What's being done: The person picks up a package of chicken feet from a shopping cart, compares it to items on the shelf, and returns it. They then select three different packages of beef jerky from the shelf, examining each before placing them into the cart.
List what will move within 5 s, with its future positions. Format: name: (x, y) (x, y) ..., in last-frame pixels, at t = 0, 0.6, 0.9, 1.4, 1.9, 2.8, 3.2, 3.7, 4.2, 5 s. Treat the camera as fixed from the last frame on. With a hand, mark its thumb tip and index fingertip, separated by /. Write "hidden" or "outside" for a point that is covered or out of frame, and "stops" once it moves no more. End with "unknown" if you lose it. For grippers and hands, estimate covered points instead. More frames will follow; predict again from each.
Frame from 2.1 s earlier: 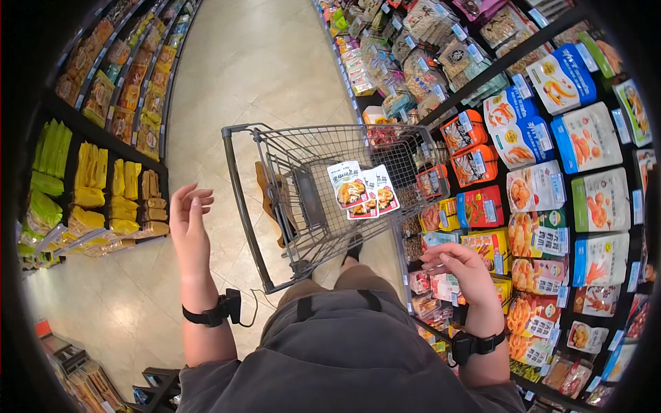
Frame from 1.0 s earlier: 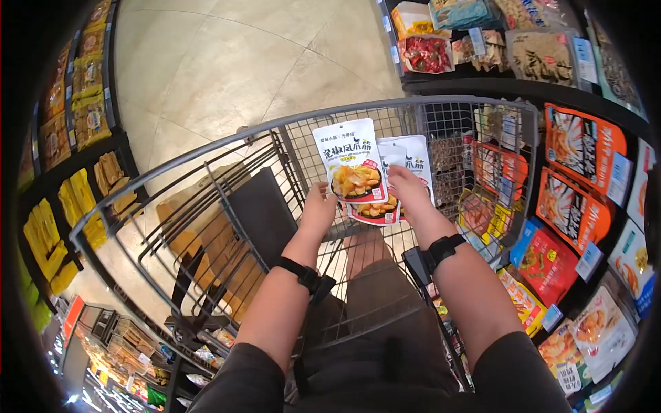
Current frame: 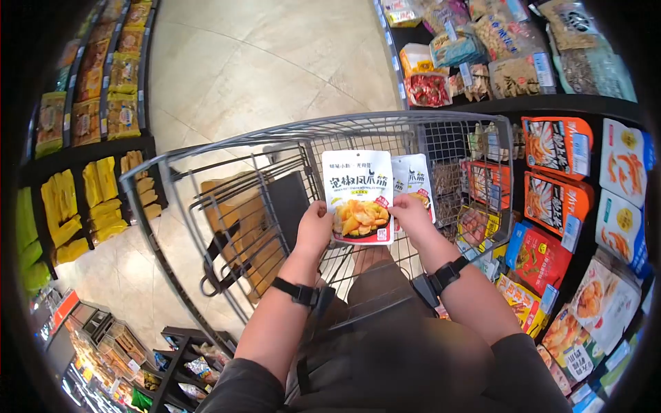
white chicken feet pouch: (358, 197) (286, 386) outside outside outside outside outside hidden hidden hidden
left hand: (329, 214)/(330, 210) (243, 396)/(244, 388) outside outside outside outside outside unknown
right hand: (389, 210)/(387, 207) (334, 393)/(319, 369) outside outside outside outside outside unknown

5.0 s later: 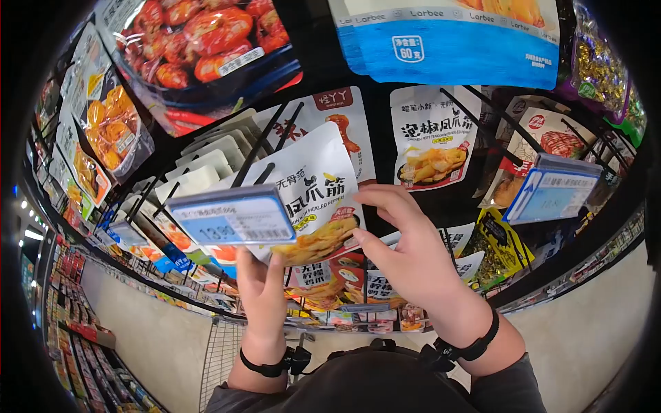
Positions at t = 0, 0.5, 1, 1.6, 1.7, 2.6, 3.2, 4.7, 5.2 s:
white chicken feet pouch: (305, 201) (310, 216) (355, 275) (471, 232) (477, 235) (486, 218) (457, 184) (446, 157) (446, 157)
left hand: (271, 257)/(245, 227) (272, 255)/(264, 227) (309, 314)/(300, 278) (415, 275)/(418, 262) (415, 282)/(415, 270) (423, 256)/(424, 237) (411, 242)/(396, 182) (305, 387)/(309, 375) outside
right hand: (364, 232)/(361, 199) (363, 241)/(357, 205) (433, 296)/(416, 279) (516, 282)/(517, 232) (521, 285)/(518, 239) (522, 270)/(529, 218) (497, 247)/(505, 198) (511, 375)/(502, 368) (450, 399)/(440, 400)

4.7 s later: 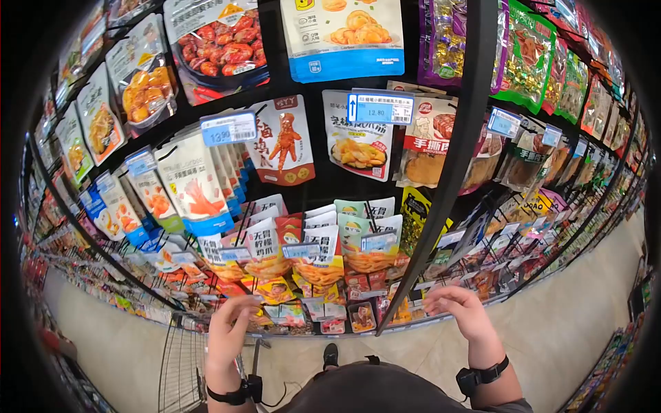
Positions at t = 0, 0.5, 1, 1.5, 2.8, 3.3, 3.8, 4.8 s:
left hand: (250, 312)/(254, 301) (218, 410)/(222, 404) outside outside outside (151, 386)/(152, 381) (153, 397)/(154, 393) (167, 411)/(169, 408)
right hand: (442, 302)/(430, 297) (391, 344)/(382, 346) (355, 376)/(346, 377) outside (224, 371)/(222, 372) (239, 330)/(237, 333) (233, 329)/(231, 332) (216, 342)/(217, 346)

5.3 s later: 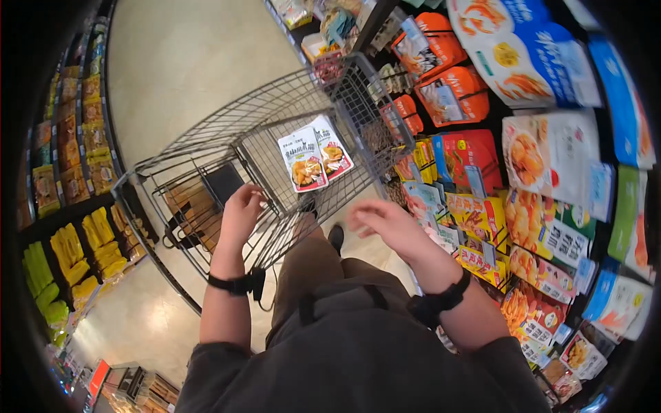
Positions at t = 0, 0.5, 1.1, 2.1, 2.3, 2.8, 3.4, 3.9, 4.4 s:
white chicken feet pouch: (303, 160) (301, 158) (303, 163) (345, 219) (405, 263) (485, 352) (542, 391) (555, 393) (562, 383)
left hand: (256, 194)/(261, 191) (283, 170)/(283, 169) (285, 166)/(283, 167) (317, 218)/(323, 213) (388, 274)/(390, 271) (490, 366)/(490, 363) (553, 401)/(560, 400) (554, 404)/(573, 398) (559, 394)/(574, 386)
right hand: (360, 215)/(351, 216) (317, 156)/(319, 157) (310, 161)/(312, 162) (377, 229)/(367, 221) (435, 294)/(430, 283) (484, 390)/(491, 376) outside/(531, 406) outside/(541, 406) outside/(549, 401)

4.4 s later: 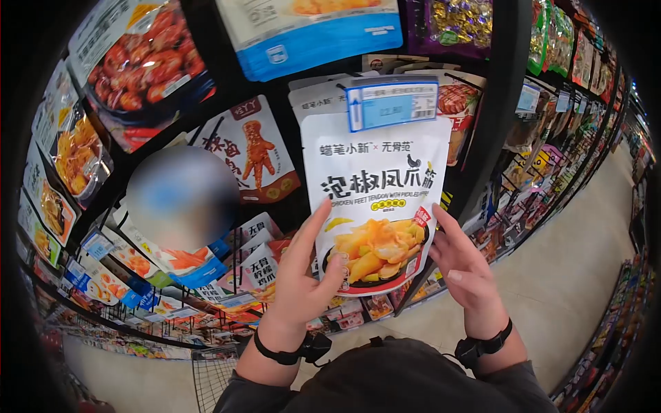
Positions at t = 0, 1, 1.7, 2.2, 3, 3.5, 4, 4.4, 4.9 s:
white chicken feet pouch: (374, 203) (375, 166) (383, 167) (373, 171) (377, 171) (372, 170) (374, 174) (368, 171) (372, 176)
left hand: (340, 258)/(327, 206) (365, 215)/(329, 170) unknown
right hand: (455, 277)/(431, 207) (433, 228)/(434, 171) (438, 231)/(441, 173) (435, 238)/(431, 181) (438, 237)/(433, 179) (435, 238)/(427, 182) (435, 237)/(430, 183) (431, 239)/(425, 181) (436, 239)/(426, 187)

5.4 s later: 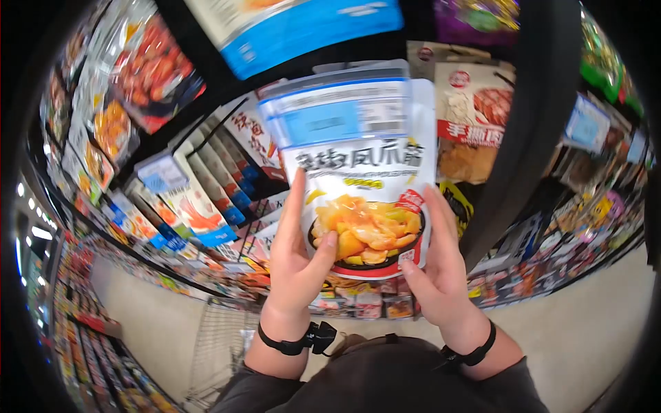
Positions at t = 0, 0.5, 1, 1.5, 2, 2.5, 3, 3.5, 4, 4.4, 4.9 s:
white chicken feet pouch: (364, 178) (385, 165) (383, 136) (371, 137) (371, 137) (371, 137) (371, 137) hidden hidden hidden hidden
white chicken feet pouch: hidden (254, 335) (254, 335) (254, 335) (254, 335) (254, 335) (254, 335) (254, 335) (252, 335) (261, 337) (257, 351)
left hand: (334, 234)/(303, 172) (325, 241)/(304, 180) (320, 208)/(317, 155) (295, 231)/(284, 186) (221, 328)/(219, 311) (170, 398)/(167, 390) outside (198, 386)/(198, 382) (246, 350)/(252, 350) (256, 344)/(261, 345) (244, 357)/(250, 358)
right hand: (410, 262)/(427, 194) (394, 251)/(431, 184) (394, 197)/(418, 148) (404, 203)/(413, 154) (351, 283)/(342, 269) (208, 361)/(204, 355) (171, 382)/(170, 380) (199, 340)/(198, 339) (247, 329)/(252, 328) (253, 329)/(257, 324) (254, 345)/(259, 343)

